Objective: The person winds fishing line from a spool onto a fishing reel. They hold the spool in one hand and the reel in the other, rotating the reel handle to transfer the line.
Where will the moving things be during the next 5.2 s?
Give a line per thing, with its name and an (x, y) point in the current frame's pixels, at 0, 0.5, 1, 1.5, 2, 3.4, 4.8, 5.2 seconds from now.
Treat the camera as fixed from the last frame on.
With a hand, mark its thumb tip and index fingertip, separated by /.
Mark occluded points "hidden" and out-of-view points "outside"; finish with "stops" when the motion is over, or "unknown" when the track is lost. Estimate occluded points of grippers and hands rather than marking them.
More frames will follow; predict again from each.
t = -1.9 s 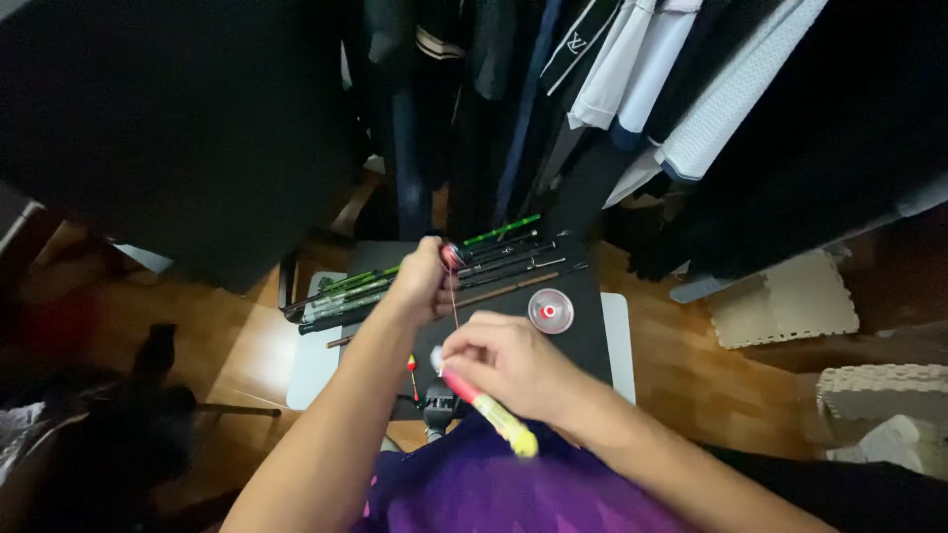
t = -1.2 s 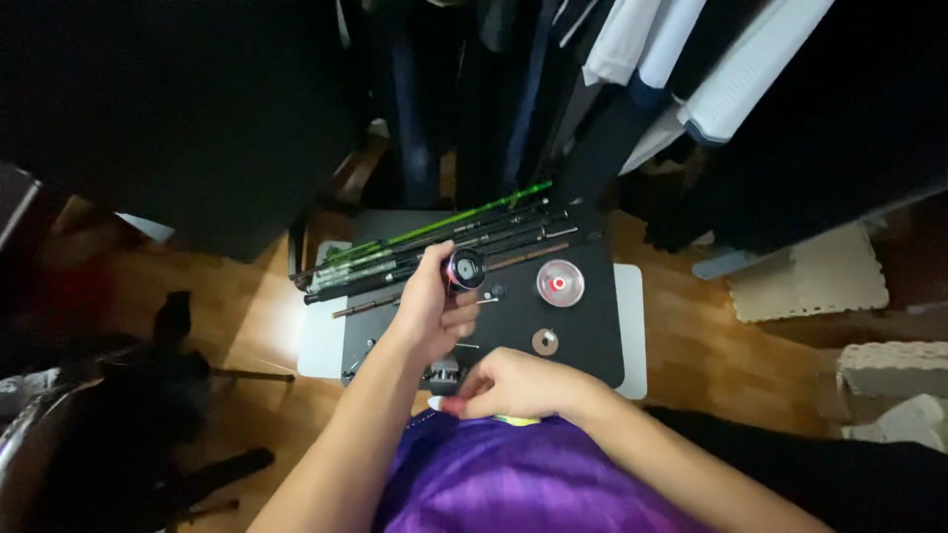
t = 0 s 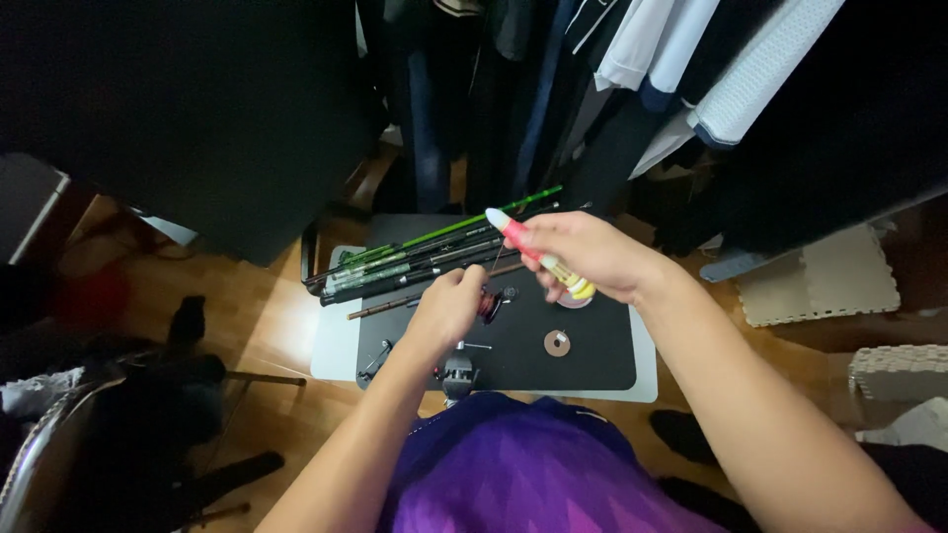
purple reel spool with pink line: (487, 305) (472, 256) (492, 278) (483, 278) (477, 288) (421, 300) (440, 225) (482, 252)
yellow pen wrapped in pink line: (539, 253) (499, 324) (541, 314) (536, 295) (543, 290) (587, 269) (499, 360) (534, 295)
left hand: (476, 270)/(478, 293) (454, 232)/(466, 265) (477, 243)/(488, 256) (467, 247)/(481, 259) (467, 251)/(481, 272) (418, 261)/(436, 285) (426, 198)/(430, 238) (459, 213)/(477, 241)
right hand: (518, 234)/(517, 254) (486, 333)/(478, 325) (516, 320)/(506, 324) (511, 309)/(517, 317) (536, 282)/(525, 303) (581, 256)/(575, 280) (495, 365)/(521, 384) (521, 290)/(537, 315)

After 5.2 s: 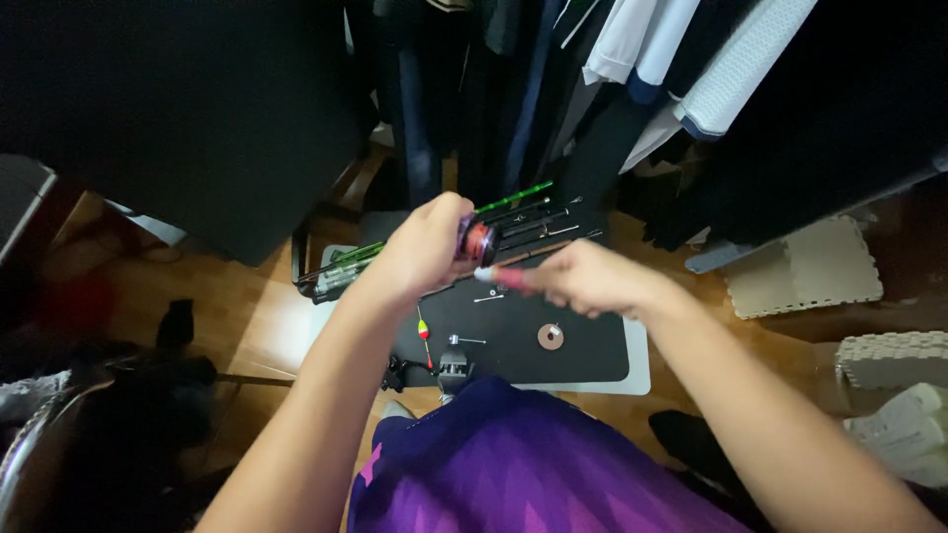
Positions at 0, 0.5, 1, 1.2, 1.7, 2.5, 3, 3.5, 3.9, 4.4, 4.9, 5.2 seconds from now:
purple reel spool with pink line: (478, 240) (499, 266) (491, 290) (495, 315) (483, 332) (465, 337) (461, 336) (453, 327) (441, 306) (409, 179) (486, 210) (479, 245)
yellow pen wrapped in pink line: (530, 283) (549, 220) (535, 256) (547, 270) (546, 274) (530, 220) (488, 177) (487, 136) (493, 191) (474, 325) (521, 217) (520, 152)
left hand: (455, 201)/(473, 230) (476, 233)/(483, 251) (491, 252)/(485, 294) (493, 279)/(489, 317) (484, 293)/(475, 335) (458, 298)/(455, 341) (446, 306)/(458, 342) (436, 297)/(450, 334) (417, 284)/(437, 313) (389, 158)/(408, 188) (461, 177)/(472, 190) (458, 213)/(475, 241)
right hand: (517, 278)/(533, 304) (545, 219)/(547, 244) (535, 271)/(528, 256) (541, 286)/(540, 275) (543, 270)/(542, 279) (516, 214)/(516, 223) (478, 164)/(486, 183) (470, 134)/(468, 135) (475, 177)/(475, 209) (454, 332)/(476, 348) (498, 210)/(513, 226) (506, 136)/(508, 165)

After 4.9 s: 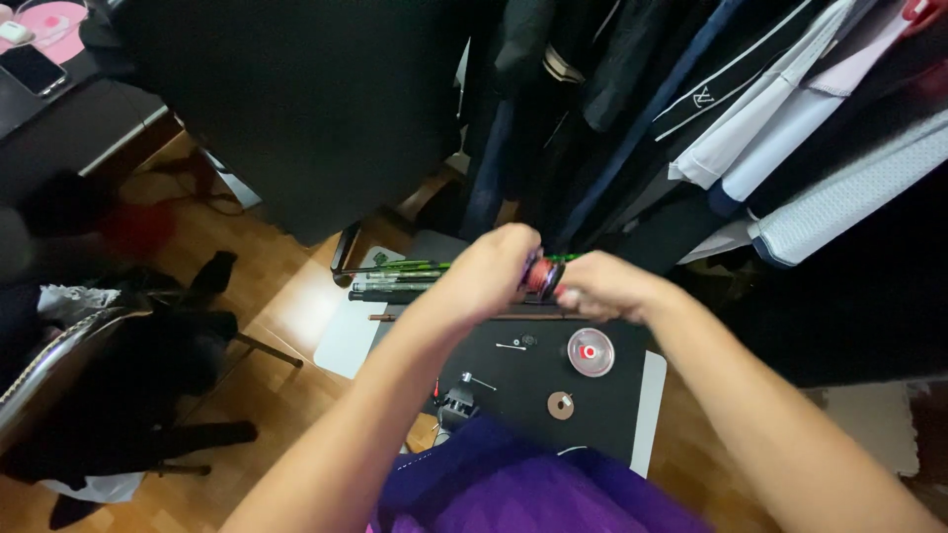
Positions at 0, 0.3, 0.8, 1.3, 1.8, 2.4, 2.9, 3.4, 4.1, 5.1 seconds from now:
purple reel spool with pink line: (541, 277) (522, 306) (506, 320) (489, 354) (469, 363) (460, 365) (460, 366) (487, 337) (481, 168) (533, 359)
yellow pen wrapped in pink line: (570, 292) (589, 234) (560, 265) (577, 272) (587, 259) (623, 241) (676, 207) (657, 157) (503, 430) (603, 240)
left hand: (527, 241)/(533, 254) (513, 271)/(519, 301) (505, 290)/(497, 326) (491, 324)/(481, 356) (470, 335)/(458, 363) (463, 339)/(449, 366) (466, 343)/(449, 368) (485, 310)/(477, 343) (461, 143)/(474, 175) (552, 333)/(540, 356)
right hand: (550, 279)/(559, 297) (581, 216)/(574, 241) (537, 275)/(536, 276) (555, 281)/(559, 279) (565, 264)/(573, 270) (624, 252)/(621, 236) (682, 207)/(675, 214) (672, 143)/(652, 166) (512, 439)/(502, 428) (599, 239)/(609, 255)

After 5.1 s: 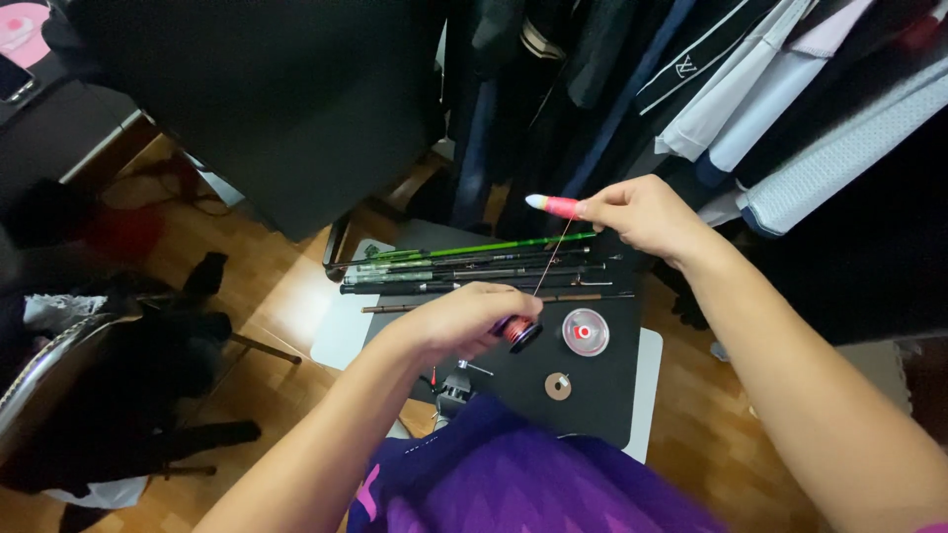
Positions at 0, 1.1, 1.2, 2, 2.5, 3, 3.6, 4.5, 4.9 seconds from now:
purple reel spool with pink line: (518, 330) (509, 358) (509, 364) (495, 313) (471, 265) (453, 236) (502, 356) (480, 395) (458, 405)
yellow pen wrapped in pink line: (584, 210) (612, 227) (630, 193) (617, 155) (508, 368) (513, 383) (587, 317) (604, 308) (620, 302)
left hand: (536, 304)/(525, 327) (518, 331)/(520, 345) (519, 340)/(515, 356) (493, 282)/(489, 306) (460, 240)/(460, 274) (442, 206)/(452, 240) (511, 329)/(511, 352) (495, 374)/(479, 396) (466, 374)/(444, 402)
right hand: (580, 210)/(590, 226) (621, 216)/(611, 235) (642, 186)/(626, 204) (629, 148)/(607, 156) (514, 375)/(505, 347) (518, 403)/(520, 373) (578, 322)/(566, 323) (578, 292)/(577, 304) (594, 294)/(594, 306)

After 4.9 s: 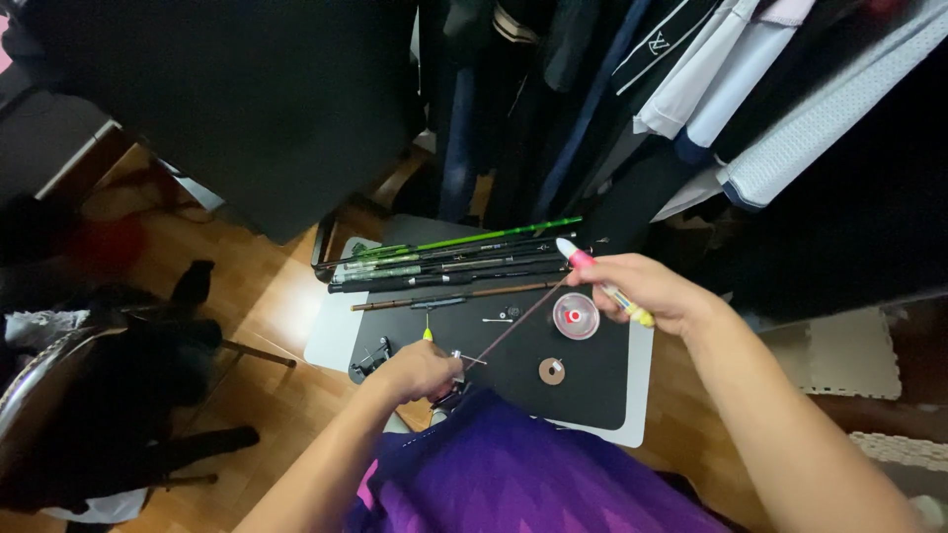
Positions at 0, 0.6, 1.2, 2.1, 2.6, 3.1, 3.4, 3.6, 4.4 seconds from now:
purple reel spool with pink line: (450, 394) (446, 344) (492, 197) (509, 316) (500, 283) (508, 311) (495, 309) (490, 304) (468, 294)
yellow pen wrapped in pink line: (604, 281) (574, 303) (504, 397) (570, 254) (532, 347) (546, 353) (554, 353) (549, 346) (559, 333)
left hand: (457, 362)/(437, 392) (449, 314)/(442, 349) (480, 167)/(484, 193) (504, 284)/(509, 298) (498, 259)/(487, 279) (509, 280)/(521, 297) (494, 279)/(507, 296) (486, 274)/(498, 292) (464, 261)/(476, 278)
right hand: (577, 275)/(579, 287) (577, 295)/(569, 287) (503, 399)/(499, 400) (564, 244)/(562, 247) (516, 338)/(518, 340) (521, 351)/(515, 357) (526, 356)/(531, 359) (535, 330)/(521, 356) (545, 309)/(535, 341)

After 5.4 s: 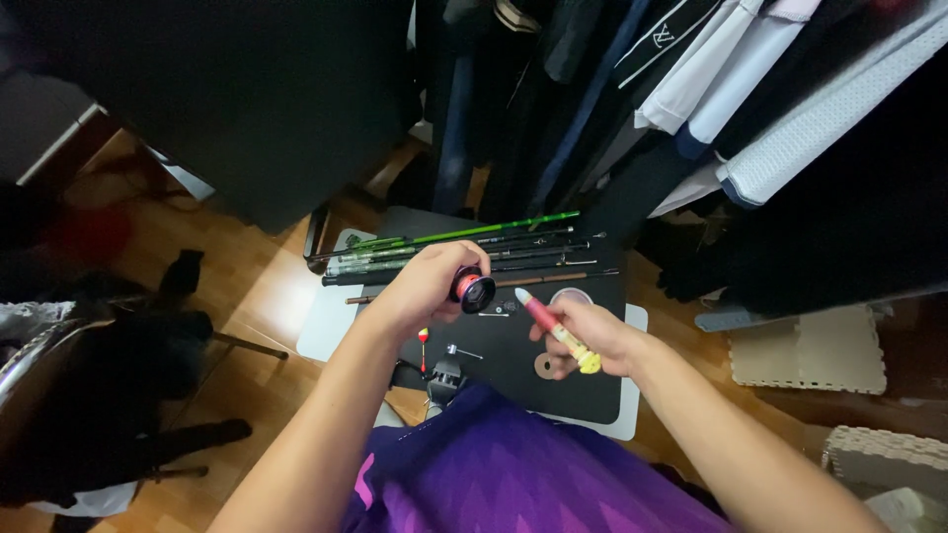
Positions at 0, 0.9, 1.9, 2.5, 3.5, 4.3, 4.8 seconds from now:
purple reel spool with pink line: (472, 290) (463, 296) (468, 300) (494, 212) (497, 287) (475, 301) (453, 289)
yellow pen wrapped in pink line: (557, 330) (593, 307) (559, 275) (494, 392) (530, 267) (504, 363) (503, 375)
left hand: (471, 255)/(482, 275) (465, 261)/(476, 282) (462, 269)/(462, 295) (486, 186)/(483, 209) (487, 257)/(489, 281) (465, 278)/(467, 299) (440, 264)/(448, 290)
right hand: (545, 305)/(535, 337) (575, 291)/(576, 308) (553, 265)/(533, 272) (483, 392)/(475, 404) (526, 267)/(519, 272) (478, 363)/(501, 362) (477, 389)/(485, 368)

